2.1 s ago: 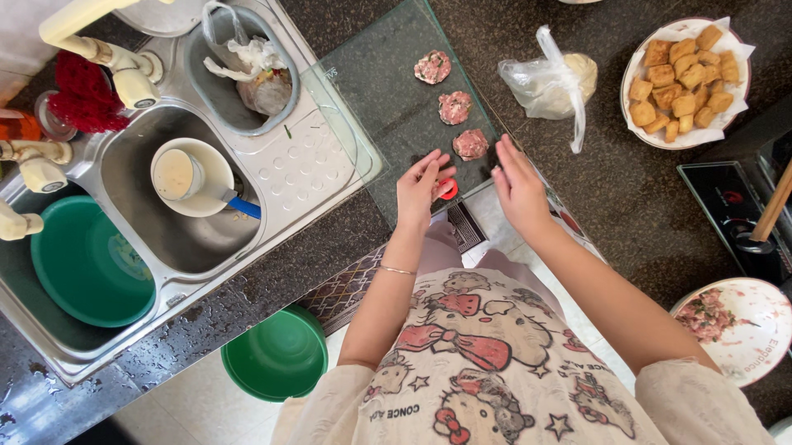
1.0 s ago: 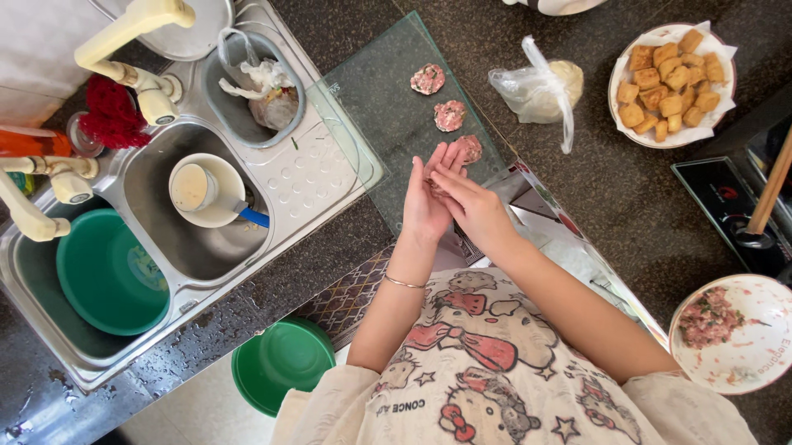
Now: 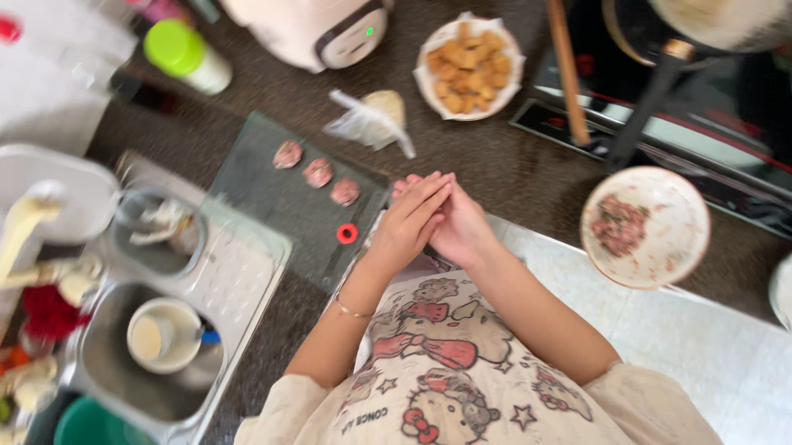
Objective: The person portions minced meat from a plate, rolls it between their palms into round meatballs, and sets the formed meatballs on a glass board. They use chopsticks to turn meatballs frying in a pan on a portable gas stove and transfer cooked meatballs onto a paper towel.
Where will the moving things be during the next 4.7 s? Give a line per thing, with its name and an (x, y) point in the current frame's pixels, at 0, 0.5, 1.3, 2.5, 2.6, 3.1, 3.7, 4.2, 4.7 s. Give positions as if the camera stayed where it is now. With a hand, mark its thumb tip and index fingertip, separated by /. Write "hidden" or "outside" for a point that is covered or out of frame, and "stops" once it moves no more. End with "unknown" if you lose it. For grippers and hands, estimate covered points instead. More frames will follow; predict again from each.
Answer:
raw meatball: (454, 229) (536, 257) (685, 311) (659, 252) (664, 250) hidden hidden hidden hidden
left hand: (441, 219)/(444, 188) (551, 250)/(574, 218) (589, 213)/(591, 213) (676, 258)/(691, 248) (687, 261)/(710, 244) (672, 260)/(694, 250) (560, 253)/(567, 212) (409, 245)/(416, 226) (387, 226)/(384, 203)
right hand: (451, 173)/(412, 180) (555, 238)/(533, 231) (707, 303)/(695, 292) (665, 230)/(643, 218) (663, 232)/(641, 220) (673, 228)/(649, 213) (553, 197)/(533, 179) (425, 186)/(391, 193) (423, 180)/(357, 186)

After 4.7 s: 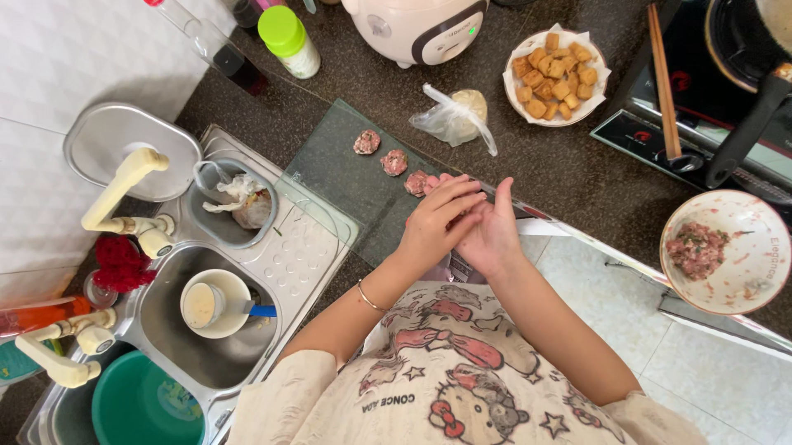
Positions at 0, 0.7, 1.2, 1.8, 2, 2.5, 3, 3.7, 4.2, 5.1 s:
left hand: (479, 219)/(481, 195) (446, 232)/(453, 203) (385, 157)/(404, 162) (372, 168)/(401, 150) (373, 173)/(397, 153) (366, 176)/(385, 171) (365, 183)/(384, 172) (364, 128)/(363, 110) (363, 130)/(363, 111) (351, 147)/(357, 124)
right hand: (515, 179)/(448, 177) (472, 170)/(403, 181) (471, 164)/(406, 173) (373, 234)/(378, 170) (373, 246)/(376, 174) (370, 259)/(365, 185) (371, 263)/(367, 190) (495, 224)/(503, 189) (506, 225)/(514, 196) (548, 249)/(553, 223)

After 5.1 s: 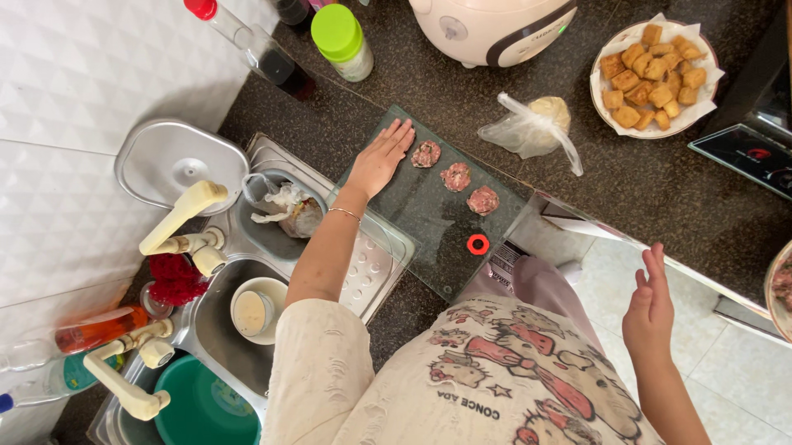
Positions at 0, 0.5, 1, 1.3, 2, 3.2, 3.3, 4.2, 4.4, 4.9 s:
left hand: (405, 155)/(414, 131) (403, 156)/(412, 137) (538, 198)/(547, 192) (731, 286)/(734, 290) (781, 286)/(787, 288) (736, 273)/(742, 273) (741, 273)/(745, 274) outside outside outside/(790, 280)
right hand: (644, 287)/(645, 251) (637, 285)/(646, 254) outside outside outside outside outside outside outside outside

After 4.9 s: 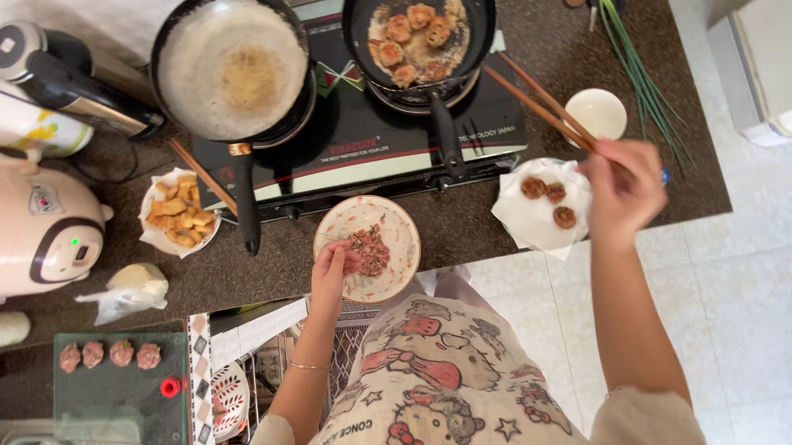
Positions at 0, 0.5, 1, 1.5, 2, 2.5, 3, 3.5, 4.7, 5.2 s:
pair of wooden chopsticks: (553, 114) (484, 53) (506, 54) (480, 32) (469, 22) (518, 7) (456, 39) (429, 38) (442, 59) (475, 36)
fried meatball: (437, 32) (438, 25) (424, 48) (420, 42) stops
fried meatball: (398, 27) (398, 27) (398, 27) (398, 27) (398, 27) (398, 27) (398, 27) (393, 12) (402, 17) (402, 17)
left hand: (339, 248)/(349, 244) (315, 271)/(323, 264) (315, 268)/(325, 261) (315, 268)/(324, 262) (316, 272)/(325, 265) stops
right hand: (599, 160)/(600, 150) (505, 74)/(501, 64) (561, 48)/(558, 43) (509, 48)/(503, 34) (491, 37)/(482, 25) outside (487, 56)/(476, 42) (462, 75)/(448, 64) (474, 76)/(463, 65) (524, 24)/(520, 20)

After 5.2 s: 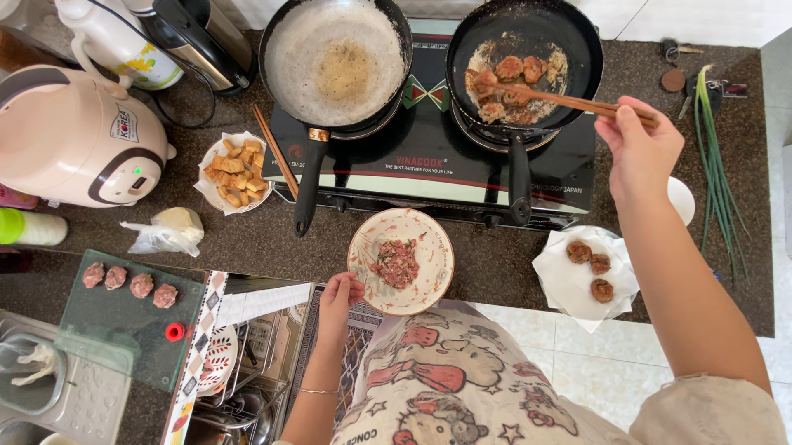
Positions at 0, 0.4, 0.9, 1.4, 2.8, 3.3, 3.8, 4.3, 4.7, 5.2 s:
pair of wooden chopsticks: (572, 103) (590, 124) (572, 111) (612, 110) (582, 188) stops
left hand: (346, 275)/(357, 272) (346, 272)/(357, 271) (350, 273)/(360, 272) (351, 273)/(363, 272) (260, 310)/(268, 298) (239, 341)/(247, 332) (232, 328)/(241, 321) (261, 306)/(270, 299) (383, 256)/(393, 241) (417, 259)/(419, 241)
right hand: (626, 106)/(622, 100) (637, 132)/(634, 124) (615, 114)/(613, 108) (673, 113)/(669, 102) (476, 261)/(484, 247) (391, 269)/(392, 232) (377, 252)/(378, 239) (400, 244)/(408, 231) (434, 246)/(424, 241) (434, 247)/(421, 243)

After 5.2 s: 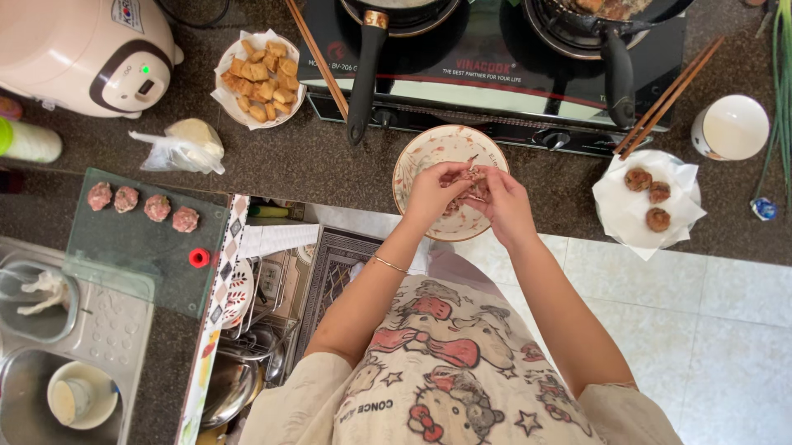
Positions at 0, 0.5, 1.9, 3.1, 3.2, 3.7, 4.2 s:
lump of raw minced meat: (476, 182) (465, 180) (443, 175) (478, 194) hidden hidden hidden
left hand: (470, 182)/(470, 164) (456, 170)/(458, 157) (430, 147)/(451, 155) (486, 210)/(495, 178) (496, 213)/(504, 184) (432, 209)/(410, 198) (263, 236)/(249, 213)
right hand: (490, 168)/(474, 165) (478, 162)/(465, 156) (482, 171)/(457, 174) (500, 164)/(466, 163) (494, 165)/(460, 164) (439, 147)/(371, 174) (290, 163)/(224, 189)

